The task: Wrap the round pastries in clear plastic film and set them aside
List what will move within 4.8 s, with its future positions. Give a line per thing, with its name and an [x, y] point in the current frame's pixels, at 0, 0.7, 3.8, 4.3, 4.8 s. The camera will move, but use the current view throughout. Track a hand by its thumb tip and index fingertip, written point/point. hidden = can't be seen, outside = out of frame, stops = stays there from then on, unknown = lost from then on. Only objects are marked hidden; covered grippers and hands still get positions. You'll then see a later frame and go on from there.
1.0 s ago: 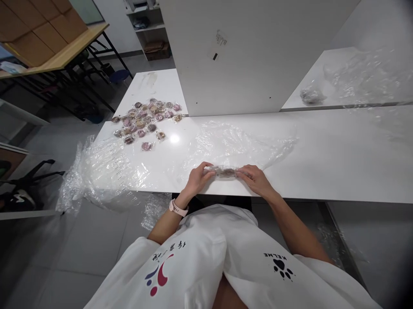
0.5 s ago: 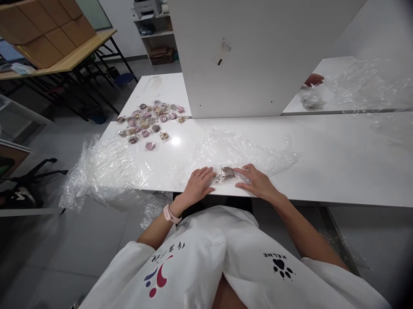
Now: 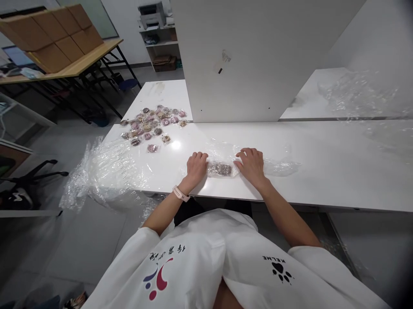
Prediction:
pastries in clear plastic film: [222, 169] [219, 167] hidden [291, 111] [291, 111]
clear plastic film sheet: hidden hidden [401, 128] [401, 128] [373, 147]
left hand: [205, 162]/[208, 160] [202, 158]/[205, 156] [215, 177]/[216, 168] stops

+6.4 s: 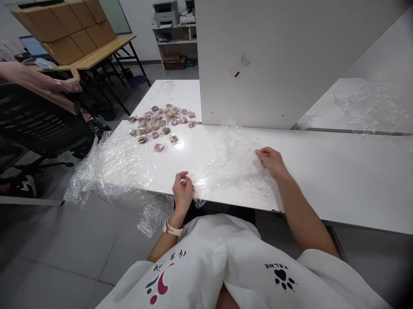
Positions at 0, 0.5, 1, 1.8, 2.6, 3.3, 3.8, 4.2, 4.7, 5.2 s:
clear plastic film sheet: [229, 163] [238, 162] [234, 160] [250, 166] [256, 175] [240, 168] [243, 168] [245, 166] [244, 166] [241, 166]
purple round pastry in packet: [159, 148] [159, 148] [177, 148] hidden hidden hidden hidden [233, 182] [234, 179] [239, 170]
brown round pastry in packet: [174, 139] [174, 139] [188, 146] hidden [251, 186] [241, 184] [248, 191] [242, 179] [242, 181] hidden
left hand: [192, 179]/[190, 173] [187, 154]/[182, 147] [189, 149]/[191, 147] [260, 198]/[265, 186] [251, 204]/[258, 184] [239, 204]/[243, 198] [230, 196]/[239, 190] [222, 174]/[224, 174] [221, 178]/[228, 173] [229, 174]/[237, 168]
right hand: [253, 150]/[256, 154] [237, 175]/[234, 165] [232, 182]/[228, 170] [288, 200]/[310, 190] [333, 210]/[329, 203] [239, 169]/[229, 173] [251, 200]/[241, 184] [245, 177]/[243, 174] [242, 185]/[240, 174] [247, 166]/[246, 165]

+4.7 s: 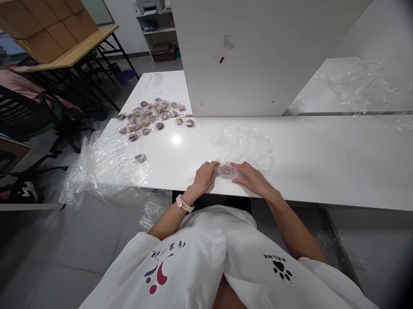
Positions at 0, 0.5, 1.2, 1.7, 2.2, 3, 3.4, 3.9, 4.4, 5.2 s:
clear plastic film sheet: [236, 157] [233, 157] [230, 158] [236, 177] [215, 180] [270, 126] [290, 105] hidden hidden hidden
clear plastic film sheet: hidden hidden hidden hidden hidden hidden [385, 98] [338, 131] [264, 155] [242, 166]
purple round pastry in packet: [226, 171] [230, 161] hidden hidden hidden hidden hidden hidden hidden hidden
left hand: [213, 171]/[220, 165] [220, 166]/[228, 159] [231, 159]/[230, 156] [235, 179]/[233, 174] unknown
right hand: [233, 176]/[231, 165] [238, 157]/[238, 156] [232, 165]/[236, 158] [239, 158]/[228, 161] [218, 191]/[209, 174] unknown

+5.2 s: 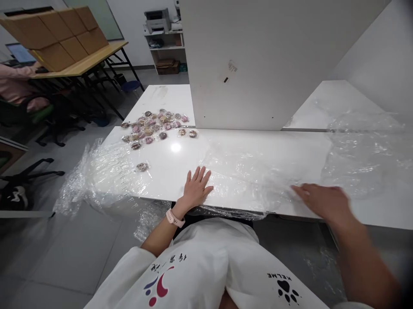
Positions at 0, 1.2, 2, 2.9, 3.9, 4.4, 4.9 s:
clear plastic film sheet: [245, 179] [248, 171] [248, 171] [248, 171] [235, 168] [236, 162] [237, 162]
golden round pastry in packet: [183, 132] [175, 143] [204, 162] hidden [233, 192] hidden hidden
brown round pastry in packet: [192, 134] [177, 146] hidden [234, 178] [227, 176] stops
left hand: [213, 186]/[213, 173] [176, 152]/[177, 146] [226, 179]/[229, 168] [221, 180]/[237, 173] [209, 194]/[205, 190] [226, 192]/[238, 182] [223, 180]/[223, 177]
right hand: [291, 182]/[301, 193] [215, 198]/[210, 179] [242, 207]/[236, 205] [251, 208]/[252, 205] [240, 185]/[241, 190] [230, 167]/[232, 162] [234, 185]/[230, 175]

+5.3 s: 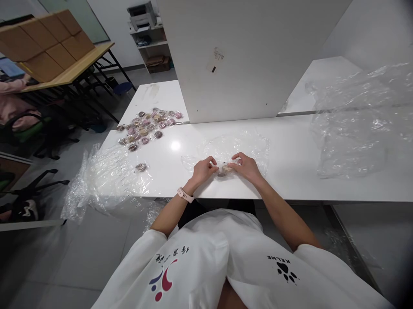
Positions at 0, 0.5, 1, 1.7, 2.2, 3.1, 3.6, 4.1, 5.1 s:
clear plastic film sheet: [229, 157] [227, 161] [224, 167] [222, 168] [230, 167] [234, 191] [309, 101] [286, 110] [286, 110]
left hand: [217, 168]/[216, 167] [212, 175]/[214, 175] [216, 182]/[218, 172] [210, 177]/[210, 165] [230, 169]/[228, 163] [235, 185]/[230, 183] [211, 179]/[211, 172] [211, 179]/[210, 172] [214, 180]/[216, 177]
right hand: [229, 164]/[232, 162] [234, 173]/[233, 174] [232, 179]/[230, 168] [232, 174]/[233, 170] [232, 177]/[233, 175] [234, 199]/[228, 184] [307, 105]/[321, 99] [317, 127]/[317, 124] [287, 138]/[301, 125]

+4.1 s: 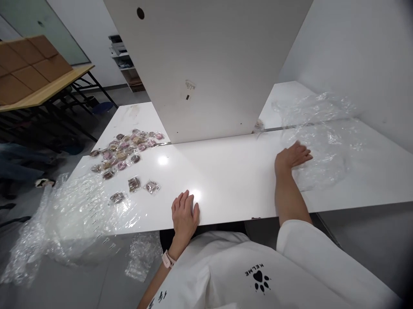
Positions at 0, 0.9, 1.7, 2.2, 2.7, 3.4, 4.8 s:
clear plastic film sheet: [318, 159] [318, 159] [208, 196] [209, 191] [209, 191] [209, 191] [220, 177]
dark round pastry in packet: [117, 198] [117, 198] [117, 198] [117, 198] [157, 179] [207, 189] [207, 190]
dark brown pastry in packet: [134, 184] [134, 184] [134, 184] [125, 191] [149, 184] [200, 196] [208, 196]
brown round pastry in packet: [152, 187] [152, 187] [152, 187] [150, 188] [161, 159] stops
left hand: [195, 204]/[194, 196] [198, 206]/[200, 202] [180, 213]/[176, 213] [160, 187]/[149, 179] [163, 182]/[159, 176] [212, 188]/[212, 177] [214, 173]/[215, 176]
right hand: [286, 144]/[286, 140] [261, 159]/[271, 146] unknown

